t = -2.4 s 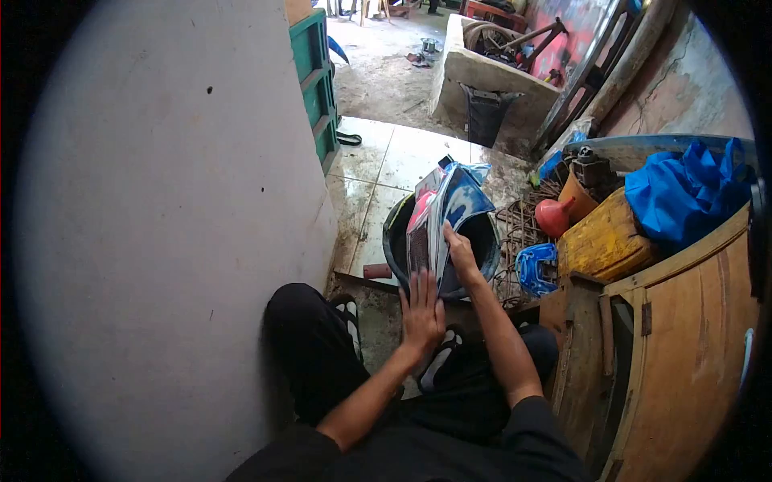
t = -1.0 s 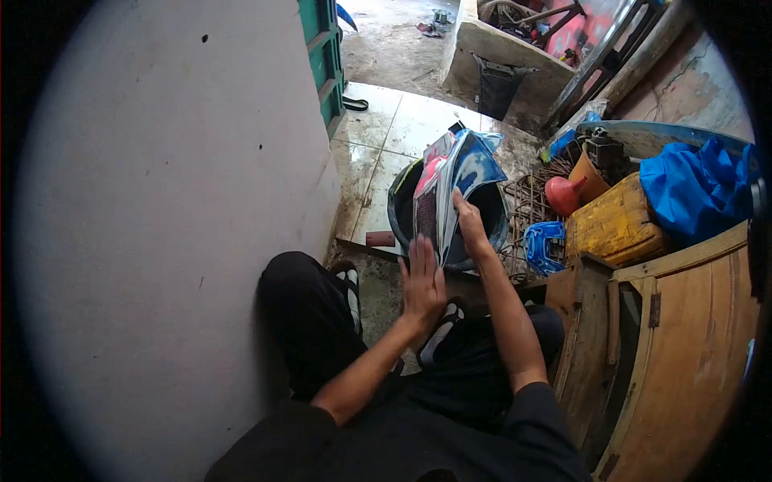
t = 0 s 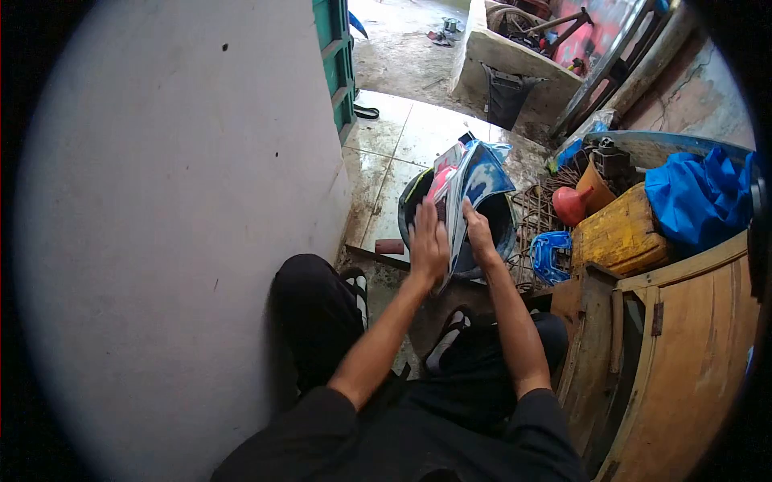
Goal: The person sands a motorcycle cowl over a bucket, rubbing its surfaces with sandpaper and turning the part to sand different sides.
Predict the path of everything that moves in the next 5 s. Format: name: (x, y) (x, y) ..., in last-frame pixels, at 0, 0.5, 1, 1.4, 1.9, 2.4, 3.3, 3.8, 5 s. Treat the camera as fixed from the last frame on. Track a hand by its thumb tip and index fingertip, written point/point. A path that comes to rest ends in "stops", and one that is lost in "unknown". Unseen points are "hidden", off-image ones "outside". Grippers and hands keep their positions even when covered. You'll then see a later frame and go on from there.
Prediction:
left hand: (441, 226)/(429, 200) (447, 186)/(438, 173) (451, 244)/(436, 216) (447, 222)/(438, 197) (448, 175)/(444, 166) (447, 282)/(436, 254) (441, 207)/(430, 187) (440, 301)/(430, 275) (455, 237)/(442, 211)

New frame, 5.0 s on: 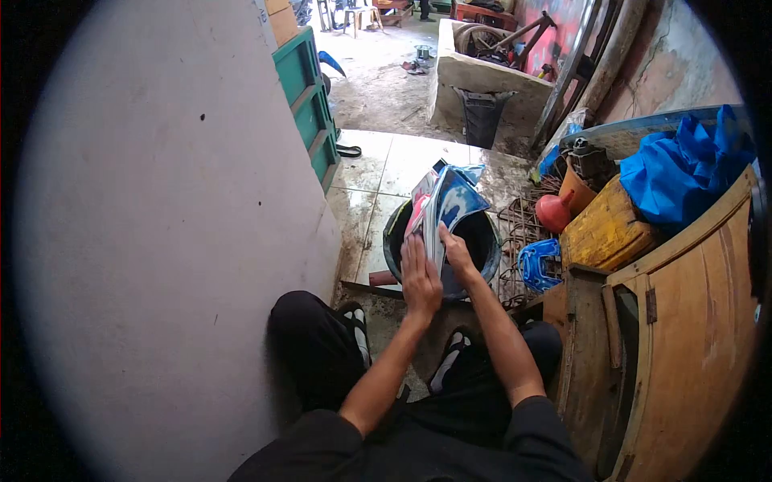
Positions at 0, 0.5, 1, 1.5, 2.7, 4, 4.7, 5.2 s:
left hand: (434, 260)/(420, 237) (436, 247)/(423, 223) (442, 272)/(432, 245) (440, 313)/(436, 289) (442, 315)/(433, 291) (439, 314)/(428, 289) (426, 297)/(415, 275) (423, 277)/(418, 257)

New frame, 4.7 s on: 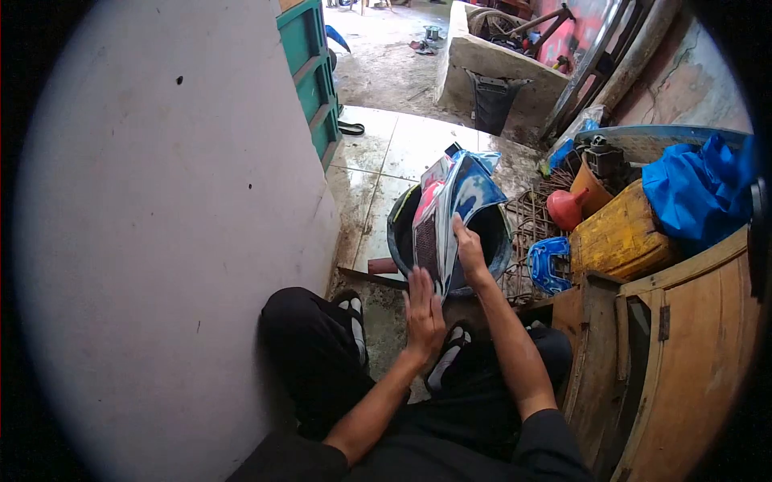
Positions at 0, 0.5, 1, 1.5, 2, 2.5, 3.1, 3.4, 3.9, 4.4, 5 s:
left hand: (435, 296)/(423, 271) (433, 274)/(429, 251) (434, 221)/(431, 203) (441, 286)/(435, 258) (432, 291)/(426, 265) (440, 326)/(431, 300) (438, 329)/(427, 304) (428, 239)/(415, 216) (433, 275)/(418, 250) (428, 305)/(418, 282) (417, 283)/(414, 264)
right hand: (458, 215)/(442, 232) (456, 216)/(443, 237) (456, 216)/(441, 233) (457, 216)/(440, 230) (454, 218)/(440, 226) (459, 216)/(449, 242) stops

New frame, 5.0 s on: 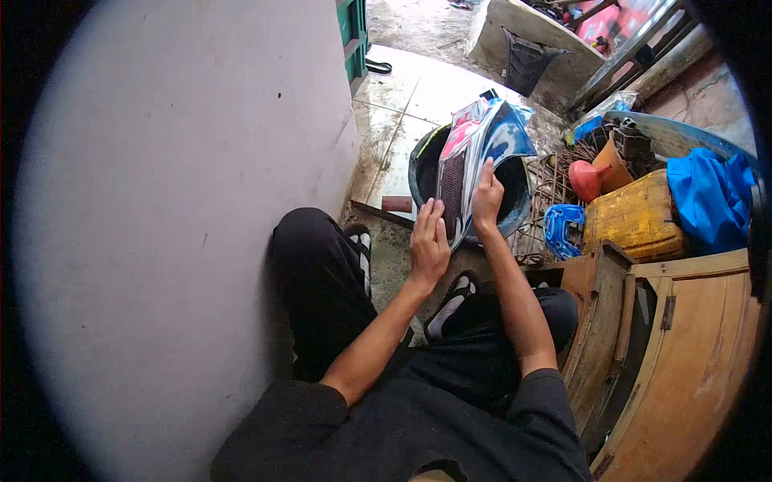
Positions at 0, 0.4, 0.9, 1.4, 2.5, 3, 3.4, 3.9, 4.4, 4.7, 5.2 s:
left hand: (440, 220)/(439, 200) (445, 180)/(445, 166) (441, 192)/(441, 176) (443, 182)/(442, 167) (452, 187)/(450, 173) (439, 179)/(439, 169) (452, 188)/(449, 175) (443, 178)/(439, 166) (448, 190)/(444, 176) (454, 203)/(448, 185) (456, 201)/(451, 181)

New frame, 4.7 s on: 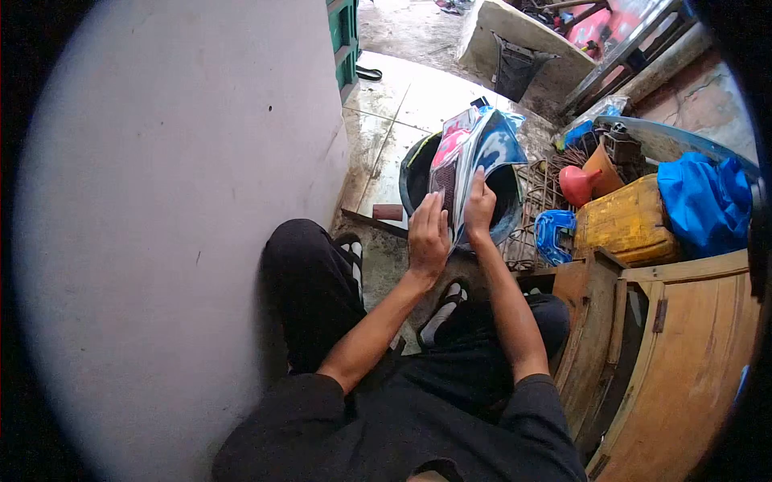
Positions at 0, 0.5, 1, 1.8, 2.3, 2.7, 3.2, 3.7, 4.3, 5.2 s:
blue and silver motorcycle cowl with red light: (466, 166) (467, 166) (464, 166) (463, 169) (463, 171) (463, 170) (462, 170) (465, 174) (476, 168) (482, 157)
left hand: (447, 213)/(441, 195) (449, 211)/(444, 190) (441, 201)/(434, 182) (431, 200)/(438, 186) (433, 181)/(438, 171) (430, 190)/(437, 177) (437, 178)/(443, 168) (445, 182)/(450, 169) (459, 180)/(462, 165) (448, 228)/(451, 207)
right hand: (482, 169)/(468, 195) (483, 169)/(464, 192) (482, 171)/(468, 195) (483, 170)/(466, 194) (482, 171)/(467, 198) (482, 170)/(466, 196) (482, 172)/(466, 196) (486, 178)/(465, 198) (494, 177)/(468, 191) (503, 169)/(481, 192)

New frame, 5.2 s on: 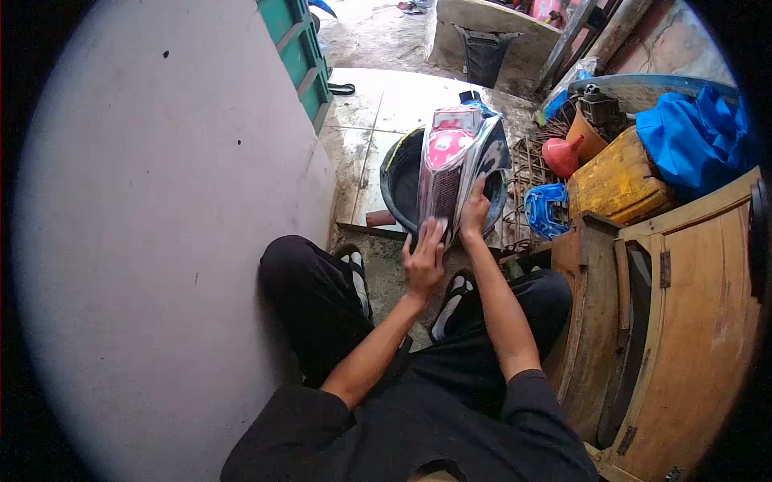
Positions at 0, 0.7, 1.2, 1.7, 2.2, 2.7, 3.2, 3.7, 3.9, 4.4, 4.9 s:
left hand: (440, 245)/(439, 225) (446, 249)/(443, 228) (449, 197)/(447, 176) (453, 192)/(447, 170) (457, 205)/(452, 182) (458, 218)/(452, 194) (455, 231)/(447, 207) (447, 243)/(436, 219) (452, 211)/(440, 185) (448, 232)/(438, 208) (456, 243)/(446, 218)
right hand: (481, 175)/(462, 201) (486, 169)/(469, 197) (485, 163)/(472, 193) (487, 164)/(467, 188) (490, 165)/(471, 191) stops

